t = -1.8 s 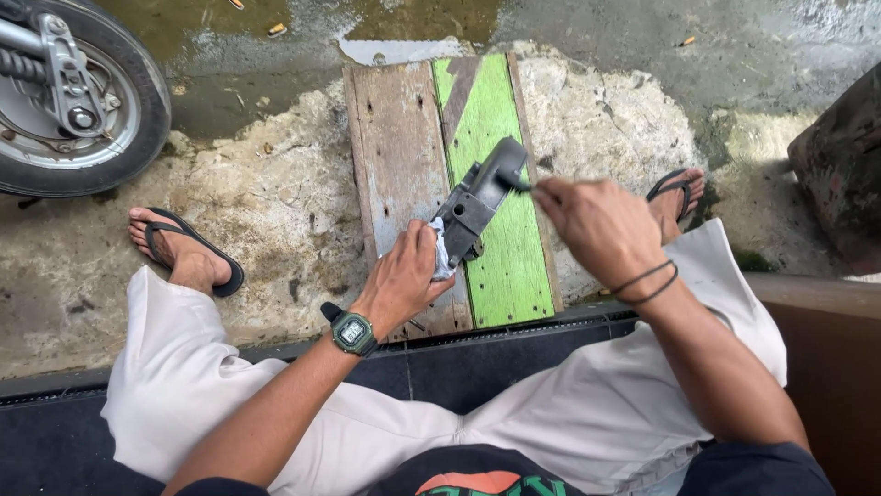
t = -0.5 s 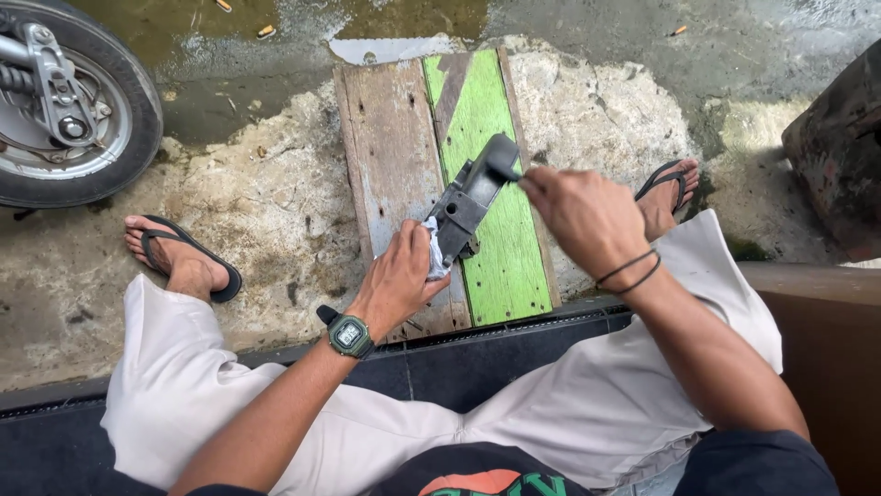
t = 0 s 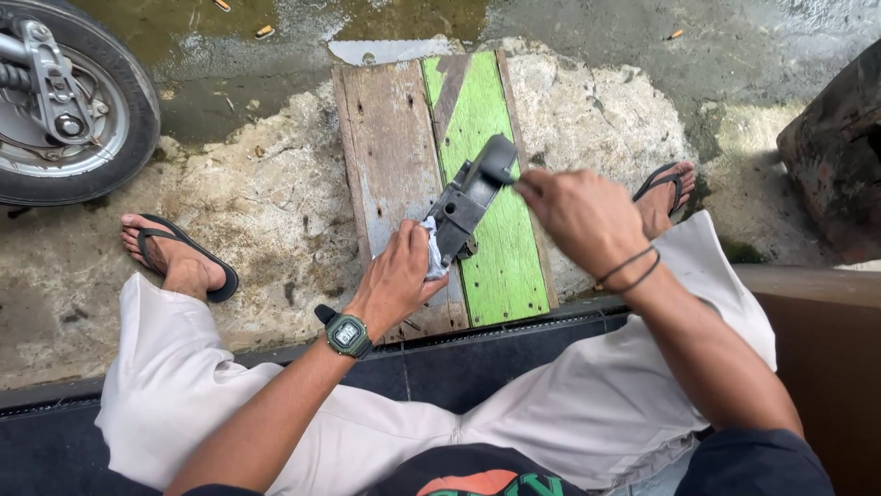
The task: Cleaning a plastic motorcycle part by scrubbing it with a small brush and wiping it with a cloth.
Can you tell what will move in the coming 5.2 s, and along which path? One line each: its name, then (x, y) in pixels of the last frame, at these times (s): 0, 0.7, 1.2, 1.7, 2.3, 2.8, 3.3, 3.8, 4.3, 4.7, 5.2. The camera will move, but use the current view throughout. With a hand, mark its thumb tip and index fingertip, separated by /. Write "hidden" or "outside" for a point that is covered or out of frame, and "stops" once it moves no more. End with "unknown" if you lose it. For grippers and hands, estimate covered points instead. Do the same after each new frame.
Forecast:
small black brush: (522, 183) (508, 209) (499, 199) (525, 161) (495, 191) (494, 190) (512, 183) (522, 167) (525, 172) (519, 187) (516, 203)
right hand: (525, 190)/(531, 200) (517, 214)/(531, 227) (497, 203)/(510, 221) (546, 184)/(540, 168) (518, 197)/(511, 192) (516, 196)/(522, 209) (518, 187)/(533, 198) (535, 173)/(547, 180) (532, 175)/(548, 177) (542, 204)/(533, 185) (539, 215)/(527, 196)

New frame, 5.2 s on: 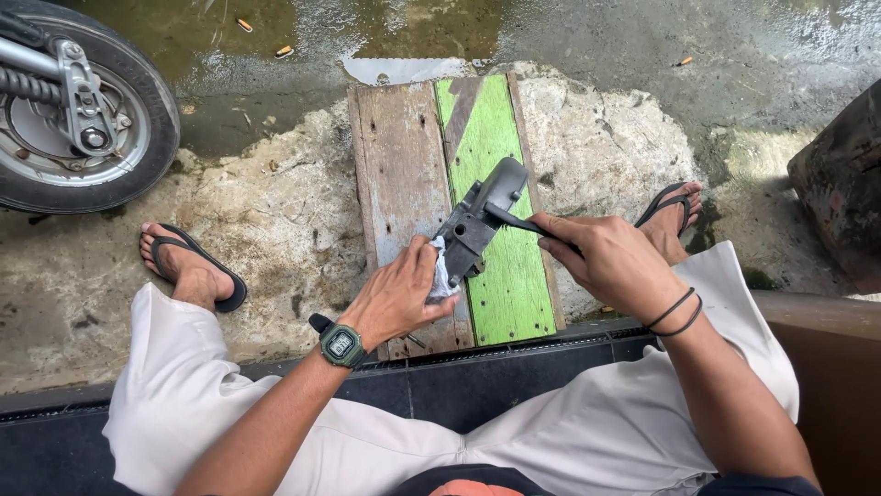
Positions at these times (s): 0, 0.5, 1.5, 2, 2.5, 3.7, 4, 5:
small black brush: (523, 225) (517, 225) (535, 213) (537, 209) (536, 208) (537, 201) (537, 202) (532, 215)
right hand: (546, 237)/(534, 218) (529, 244)/(530, 226) (554, 233)/(553, 223) (557, 227)/(555, 216) (553, 225)/(552, 212) (548, 226)/(549, 222) (547, 211)/(550, 204) (543, 231)/(549, 227)

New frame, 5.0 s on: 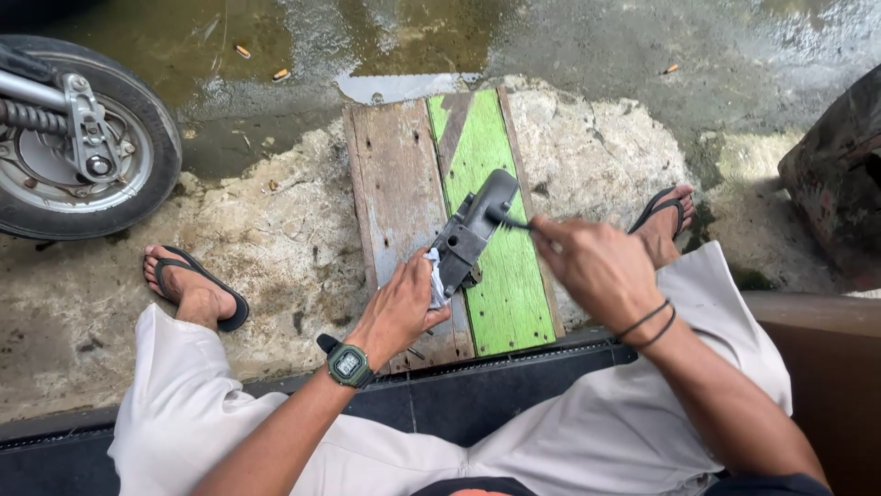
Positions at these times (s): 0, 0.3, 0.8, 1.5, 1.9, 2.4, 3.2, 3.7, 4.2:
small black brush: (523, 226) (513, 238) (512, 238) (520, 226) (525, 215) (517, 203) (490, 205) (512, 176) (517, 168)
right hand: (534, 241)/(540, 237) (524, 254)/(526, 240) (521, 251)/(522, 239) (535, 243)/(532, 236) (538, 222)/(545, 231) (536, 208)/(544, 216) (492, 185)/(507, 205) (520, 155)/(536, 179) (523, 150)/(539, 173)

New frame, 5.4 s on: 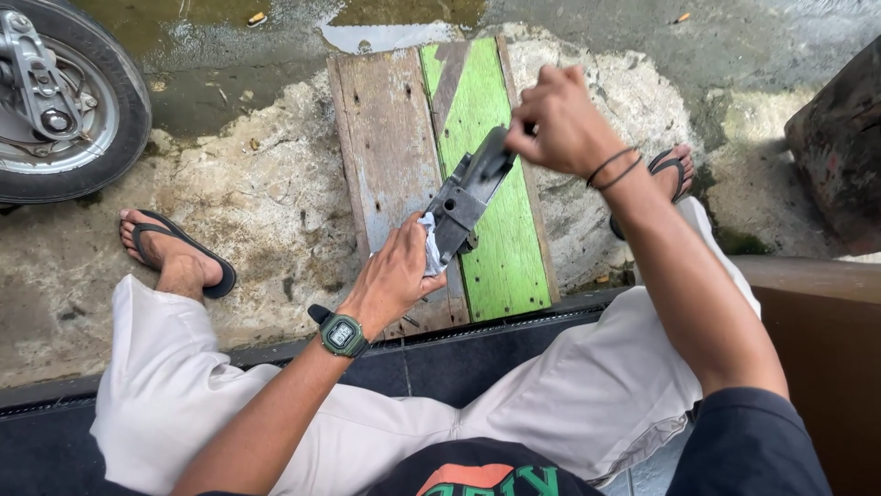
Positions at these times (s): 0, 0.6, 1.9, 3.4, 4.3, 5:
small black brush: (507, 152) (497, 171) (480, 228) (481, 230) (483, 218) (488, 215)
right hand: (506, 127)/(530, 151) (502, 168)/(522, 179) (490, 244)/(499, 240) (489, 249)/(499, 244) (489, 235)/(500, 234) (495, 234)/(505, 230)

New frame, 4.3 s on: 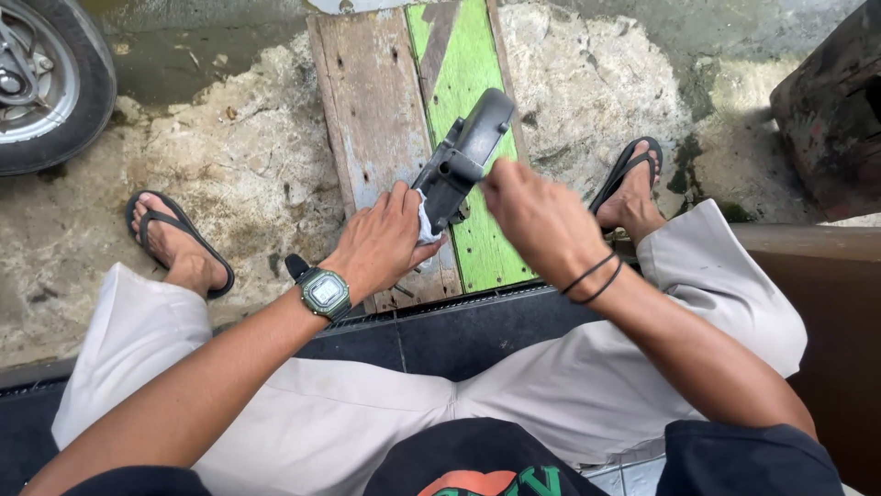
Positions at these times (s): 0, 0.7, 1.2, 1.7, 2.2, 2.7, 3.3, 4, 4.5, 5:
small black brush: (479, 178) (484, 176) (472, 214) (483, 226) (484, 189) (488, 179) (478, 193) (476, 186) (480, 194) (484, 186)
dark gray plastic motorcycle part: (458, 164) (460, 160) (459, 187) (460, 196) (460, 174) stops
pale blue-white cloth: (424, 222) (424, 219) (414, 272) (421, 274) (423, 245) stops
left hand: (444, 246)/(411, 214) (450, 241)/(412, 207) (440, 282)/(414, 235) (442, 279)/(416, 239) (444, 252)/(416, 218) stops
right hand: (485, 195)/(496, 195) (491, 195)/(502, 191) (484, 225)/(498, 225) (492, 238)/(507, 232) (492, 206)/(504, 204) (492, 201)/(507, 192) (485, 206)/(499, 199) (484, 203)/(496, 199) (488, 215)/(501, 207) (487, 206)/(499, 198)

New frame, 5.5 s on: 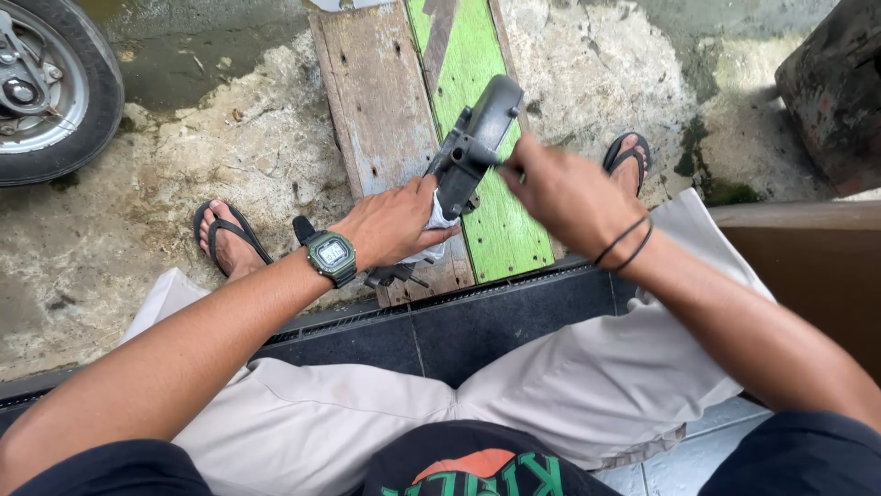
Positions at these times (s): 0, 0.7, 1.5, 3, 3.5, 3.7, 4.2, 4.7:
small black brush: (501, 163) (509, 147) (487, 163) (493, 174) (489, 173) (487, 179) stops
right hand: (502, 182)/(515, 174) (511, 165)/(528, 156) (492, 179)/(504, 173) (495, 194)/(509, 186) stops

